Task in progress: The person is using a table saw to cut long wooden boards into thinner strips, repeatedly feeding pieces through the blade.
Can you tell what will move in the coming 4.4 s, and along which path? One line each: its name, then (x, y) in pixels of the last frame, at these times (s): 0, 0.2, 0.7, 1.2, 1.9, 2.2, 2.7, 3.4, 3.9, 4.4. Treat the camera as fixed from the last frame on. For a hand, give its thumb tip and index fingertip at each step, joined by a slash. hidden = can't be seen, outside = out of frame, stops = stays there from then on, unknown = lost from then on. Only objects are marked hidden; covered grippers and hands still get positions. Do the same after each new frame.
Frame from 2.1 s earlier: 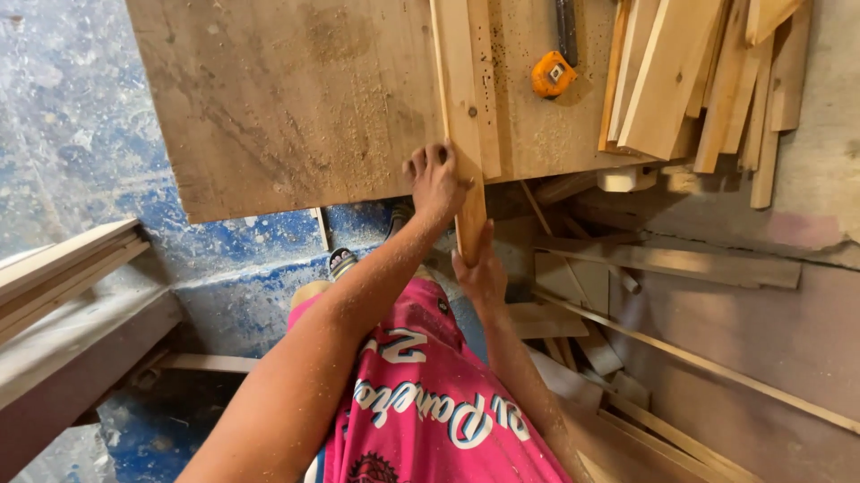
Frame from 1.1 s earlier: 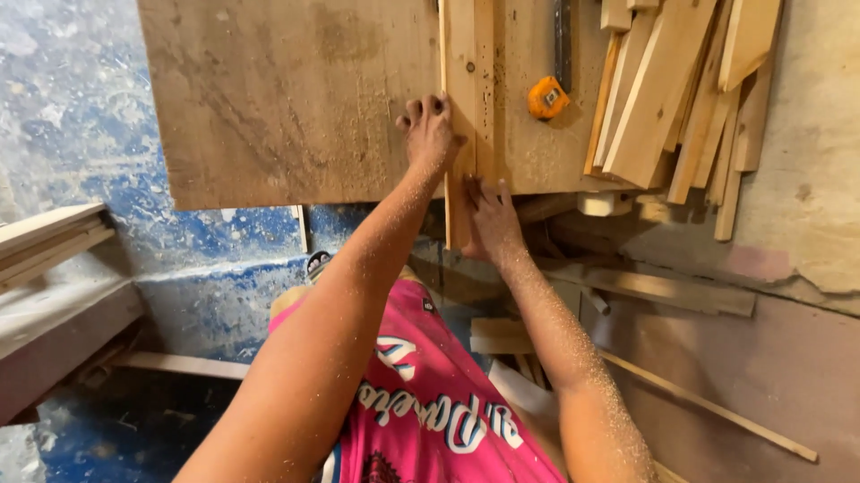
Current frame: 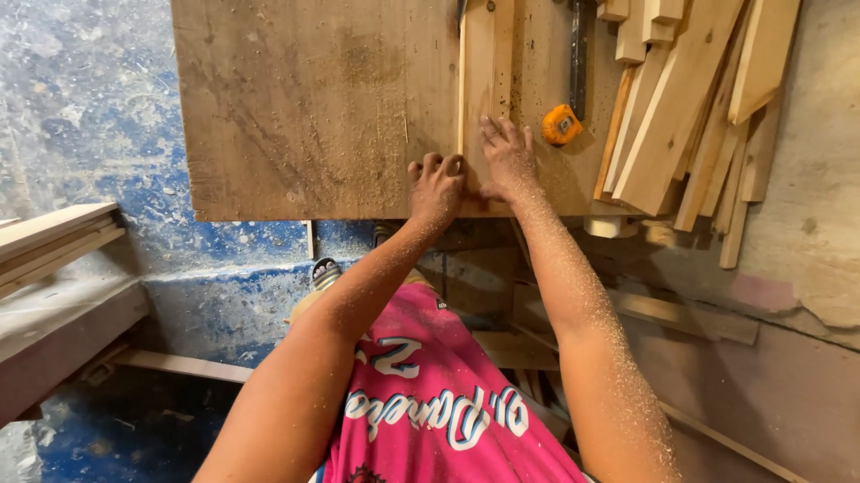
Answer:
narrow wooden board: (477, 81) (478, 77) (476, 56) (474, 32) (476, 17) (475, 1) outside hidden hidden hidden
wide pine plank: (676, 105) (676, 105) (676, 105) (676, 105) (676, 105) (676, 105) (676, 105) (710, 118) (645, 229) (660, 404)
left hand: (460, 192)/(462, 175) (458, 187)/(461, 165) (455, 151)/(458, 127) (359, 238)/(363, 233) (278, 318)/(266, 317) (288, 290)/(279, 282) (270, 349)/(268, 339) (272, 300)/(266, 294) (504, 301)/(532, 278) (547, 311)/(591, 322)
right hand: (488, 192)/(481, 135) (491, 180)/(481, 128) (491, 140)/(478, 136) (480, 97)/(481, 95) (481, 62)/(482, 57) (478, 46)/(484, 34) (520, 56)/(513, 38) (639, 177)/(691, 179) (638, 382)/(700, 391) (666, 462)/outside

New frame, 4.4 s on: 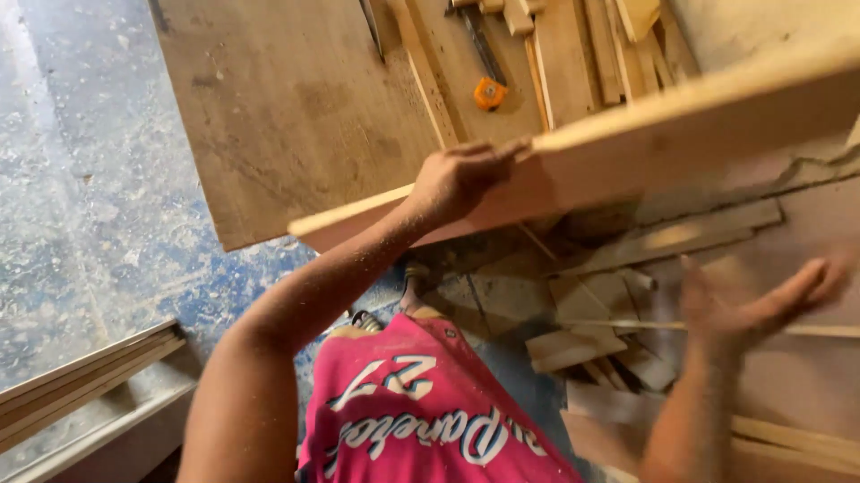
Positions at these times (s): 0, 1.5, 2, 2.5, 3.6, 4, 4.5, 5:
wide pine plank: (591, 161) (438, 186) (532, 228) (583, 168) (432, 180) (428, 167) (423, 158) (420, 150)
left hand: (502, 171)/(525, 145) (443, 217)/(406, 186) (538, 250)/(558, 238) (543, 181)/(530, 142) (442, 201)/(401, 160) (427, 193)/(394, 149) (416, 166)/(383, 124) (421, 198)/(397, 157)
right hand: (674, 264)/(783, 264) (464, 356)/(519, 308) (657, 345)/(674, 332) (542, 323)/(557, 321) (499, 296)/(497, 309) (492, 281)/(495, 296) (483, 257)/(483, 275) (477, 239)/(480, 252)

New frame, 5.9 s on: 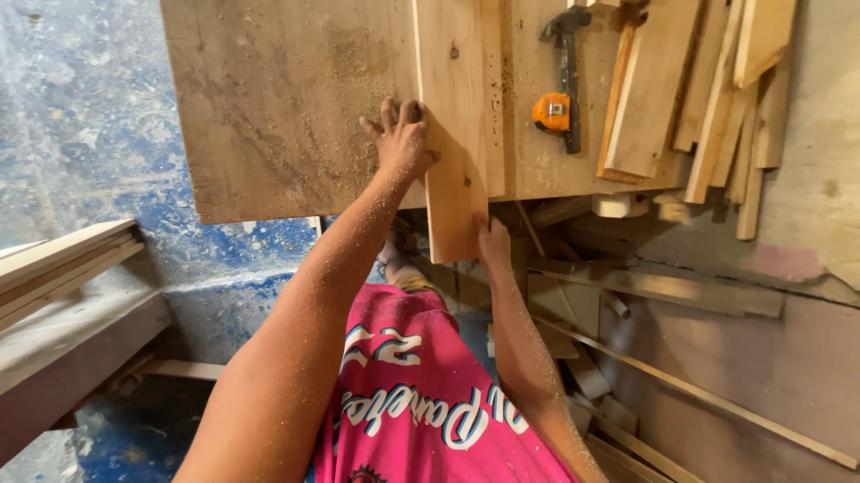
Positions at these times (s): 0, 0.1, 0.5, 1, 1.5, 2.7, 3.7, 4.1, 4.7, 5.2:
wide pine plank: (453, 127) (452, 122) (451, 120) (452, 103) (446, 97) (433, 71) (436, 1) (448, 61) (449, 38) (446, 21)
left hand: (437, 158)/(421, 112) (435, 159)/(420, 112) (433, 154)/(425, 108) (435, 131)/(429, 75) (430, 116)/(424, 59) (433, 153)/(426, 118) (437, 186)/(433, 179) (433, 170)/(432, 167) (430, 126)/(428, 123) (423, 107)/(422, 102)
right hand: (477, 220)/(489, 214) (480, 236)/(501, 208) (479, 257)/(480, 210) (476, 236)/(476, 181) (474, 222)/(477, 171) (484, 204)/(481, 174) (491, 174)/(480, 149) (484, 167)/(478, 138) (482, 125)/(479, 101) (470, 101)/(477, 96)

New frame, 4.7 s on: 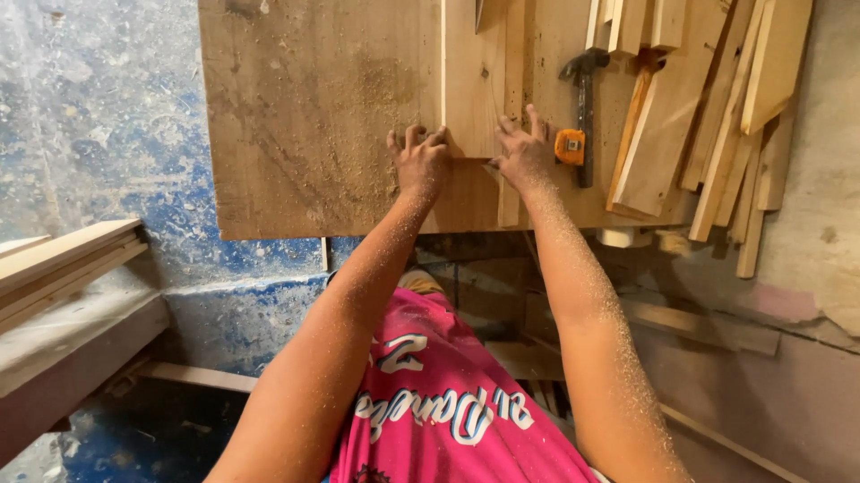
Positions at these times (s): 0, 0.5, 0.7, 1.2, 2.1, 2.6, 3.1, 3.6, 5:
wide pine plank: (474, 81) (472, 65) (470, 57) (472, 37) (476, 26) (471, 8) outside outside hidden
left hand: (448, 158)/(446, 155) (443, 140)/(442, 135) (440, 131)/(441, 126) (446, 100)/(444, 97) (437, 72)/(450, 60) (440, 44)/(445, 35) (351, 42)/(352, 28) (295, 105)/(287, 112) (306, 77)/(246, 46)
right hand: (497, 160)/(496, 137) (487, 136)/(494, 132) (487, 126)/(494, 120) (494, 100)/(497, 91) (495, 68)/(498, 60) (488, 45)/(496, 44) (505, 50)/(497, 34) (542, 253)/(531, 254) (466, 412)/(463, 408)

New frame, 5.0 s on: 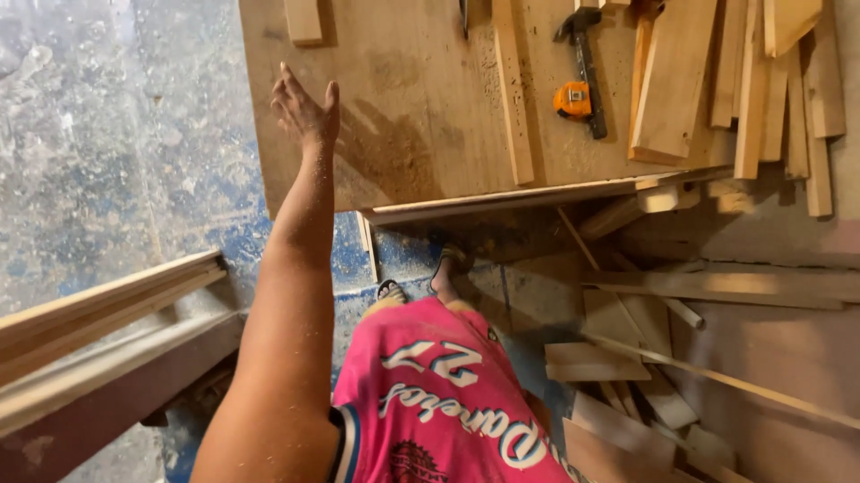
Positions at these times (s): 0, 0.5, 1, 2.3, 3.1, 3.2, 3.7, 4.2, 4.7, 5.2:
narrow pine strip: (304, 21) outside (353, 48) (513, 198) (500, 182) (499, 180) (492, 158) (490, 147) (483, 129) (480, 118)
left hand: (333, 83)/(282, 64) (332, 48)/(272, 26) (376, 159)/(366, 134) (512, 229)/(485, 174) (510, 209)/(482, 170) (508, 203)/(481, 163) (502, 170)/(475, 132) (503, 211)/(481, 175) (497, 176)/(476, 146) (493, 158)/(475, 128)
right hand: (528, 407)/(526, 405) (562, 409)/(554, 419) (512, 271)/(514, 260) (492, 358)/(548, 336) (497, 350)/(533, 318) (497, 344)/(532, 312) (495, 311)/(528, 279) (491, 268)/(525, 236) (482, 266)/(514, 208) (507, 245)/(516, 210)

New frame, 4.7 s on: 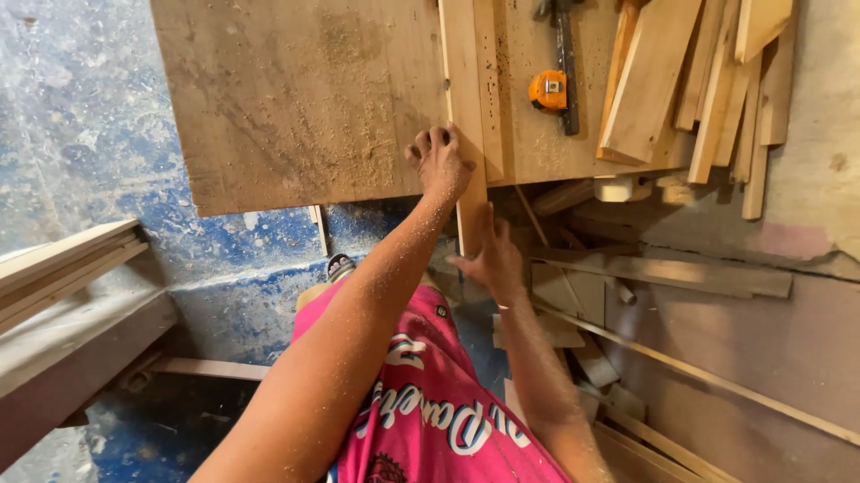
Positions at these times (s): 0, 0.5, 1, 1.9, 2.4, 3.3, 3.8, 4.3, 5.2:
narrow pine strip: (464, 114) (462, 100) (465, 69) outside outside (465, 40) (470, 20) (468, 6) outside
left hand: (471, 164)/(451, 127) (468, 142)/(450, 105) (455, 170)/(465, 153) (461, 144)/(458, 125) (459, 152)/(461, 131) (440, 192)/(433, 165) (246, 163)/(226, 144) (255, 153)/(233, 136) (250, 152)/(227, 133)
right hand: (452, 260)/(489, 201) (478, 238)/(490, 201) (492, 204)/(476, 159) (489, 165)/(475, 143) (482, 154)/(479, 135) (489, 140)/(485, 131) (487, 98)/(492, 104) (481, 74)/(483, 64) (472, 17)/(478, 2)

